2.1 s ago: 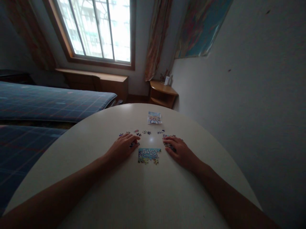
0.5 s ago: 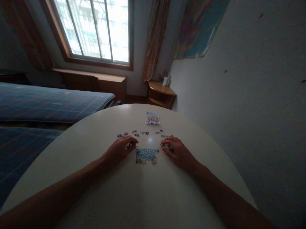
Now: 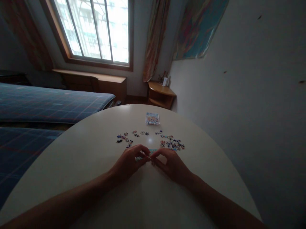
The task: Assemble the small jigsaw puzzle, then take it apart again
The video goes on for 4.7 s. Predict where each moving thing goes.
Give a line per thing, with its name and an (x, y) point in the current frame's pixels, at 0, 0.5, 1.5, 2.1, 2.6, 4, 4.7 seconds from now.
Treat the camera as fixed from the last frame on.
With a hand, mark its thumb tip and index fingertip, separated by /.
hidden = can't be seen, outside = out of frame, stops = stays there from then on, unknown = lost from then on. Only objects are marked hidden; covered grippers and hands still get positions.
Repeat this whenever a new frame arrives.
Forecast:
small multicolored puzzle piece: (150, 157) (158, 155) (158, 160) stops
left hand: (148, 158)/(148, 155) (145, 161)/(152, 159) (145, 161)/(153, 159) (145, 161)/(153, 159) (147, 172)/(156, 163) stops
right hand: (152, 159)/(151, 159) (163, 156)/(160, 156) (162, 161)/(159, 161) (161, 161)/(159, 162) (157, 146)/(156, 147) (139, 135)/(140, 133) (139, 135)/(142, 132)

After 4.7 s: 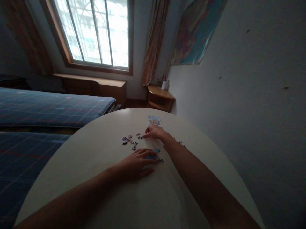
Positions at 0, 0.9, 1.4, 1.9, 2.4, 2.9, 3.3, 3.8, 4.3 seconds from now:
yellow-green puzzle piece: (145, 136) (145, 136) (150, 136) (161, 149) (155, 156) (163, 151) (161, 153) (159, 156) (161, 155)
left hand: (153, 171)/(160, 164) (153, 171)/(161, 164) (152, 171)/(159, 165) (153, 167)/(160, 162) (152, 157)/(152, 159) (152, 168)/(160, 162) (152, 171)/(161, 163) stops
right hand: (143, 137)/(145, 135) (145, 138)/(146, 136) (151, 138)/(151, 137) (163, 150)/(159, 147) (157, 159)/(154, 155) (164, 151)/(162, 148) (163, 153)/(161, 152) stops

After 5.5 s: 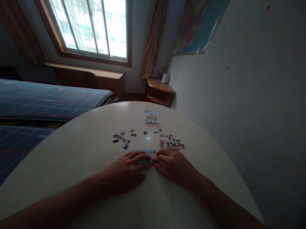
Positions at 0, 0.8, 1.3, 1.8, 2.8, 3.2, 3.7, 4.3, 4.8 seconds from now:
orange patterned puzzle piece: (161, 145) (161, 145) (161, 145) (155, 149) (157, 160) (155, 158) (153, 159) (154, 162) hidden
left hand: (143, 175)/(155, 165) (142, 174)/(154, 168) (143, 176)/(154, 170) (143, 177)/(154, 171) (143, 176)/(152, 171) (144, 176)/(154, 171) (144, 177)/(154, 170) (143, 177)/(155, 171) (119, 138)/(118, 139)
right hand: (156, 165)/(152, 163) (154, 167)/(152, 164) (163, 142)/(164, 136) (156, 155)/(153, 149) (159, 163)/(158, 160) (156, 157)/(157, 157) (154, 158)/(153, 159) (156, 167)/(152, 163) (156, 168)/(152, 160)

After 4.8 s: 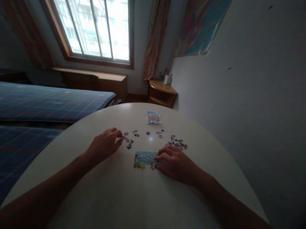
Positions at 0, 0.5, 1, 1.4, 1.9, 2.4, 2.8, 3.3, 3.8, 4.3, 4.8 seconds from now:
dark multicolored puzzle piece: (127, 140) (127, 140) (127, 140) (127, 140) (127, 140) (127, 140) (127, 140) (127, 139) (128, 138) (152, 180) (149, 175)
left hand: (123, 138)/(122, 139) (118, 141)/(118, 142) (117, 143)/(117, 143) (126, 138)/(127, 133) (127, 137)/(128, 136) (125, 137)/(125, 136) (125, 137)/(124, 135) (123, 135)/(123, 136) (127, 138)/(126, 138) (147, 177)/(152, 181) (144, 172)/(146, 174)
right hand: (159, 167)/(155, 160) (160, 164)/(155, 157) (160, 162)/(155, 156) (161, 162)/(156, 156) (160, 162)/(156, 156) (161, 162)/(155, 156) (160, 162)/(155, 156) (160, 163)/(155, 156) (159, 161)/(155, 153) stops

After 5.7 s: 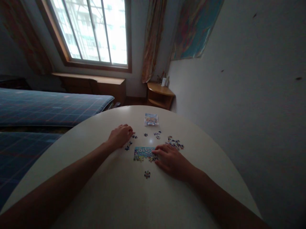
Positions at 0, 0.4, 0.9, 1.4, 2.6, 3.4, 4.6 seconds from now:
pink puzzle piece: (133, 133) (132, 134) (143, 151) (146, 155) (147, 159) stops
left hand: (133, 132)/(132, 133) (131, 133)/(130, 134) (141, 151)/(141, 152) (143, 157)/(145, 156) (141, 161)/(147, 159) (141, 161)/(150, 161) (143, 164)/(149, 163)
right hand: (156, 162)/(152, 153) (157, 161)/(152, 153) (157, 161)/(152, 153) (154, 162)/(150, 154) (151, 163)/(150, 160) (151, 165)/(150, 158) (154, 161)/(151, 161)

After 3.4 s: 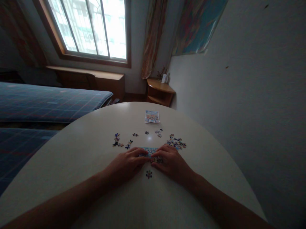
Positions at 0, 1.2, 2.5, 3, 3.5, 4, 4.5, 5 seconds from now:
right hand: (152, 164)/(151, 158) (156, 160)/(152, 161) (169, 146)/(170, 135) (170, 145)/(167, 140) (167, 147)/(163, 140) (167, 146)/(165, 143) (171, 145)/(168, 138) (176, 143)/(173, 142)

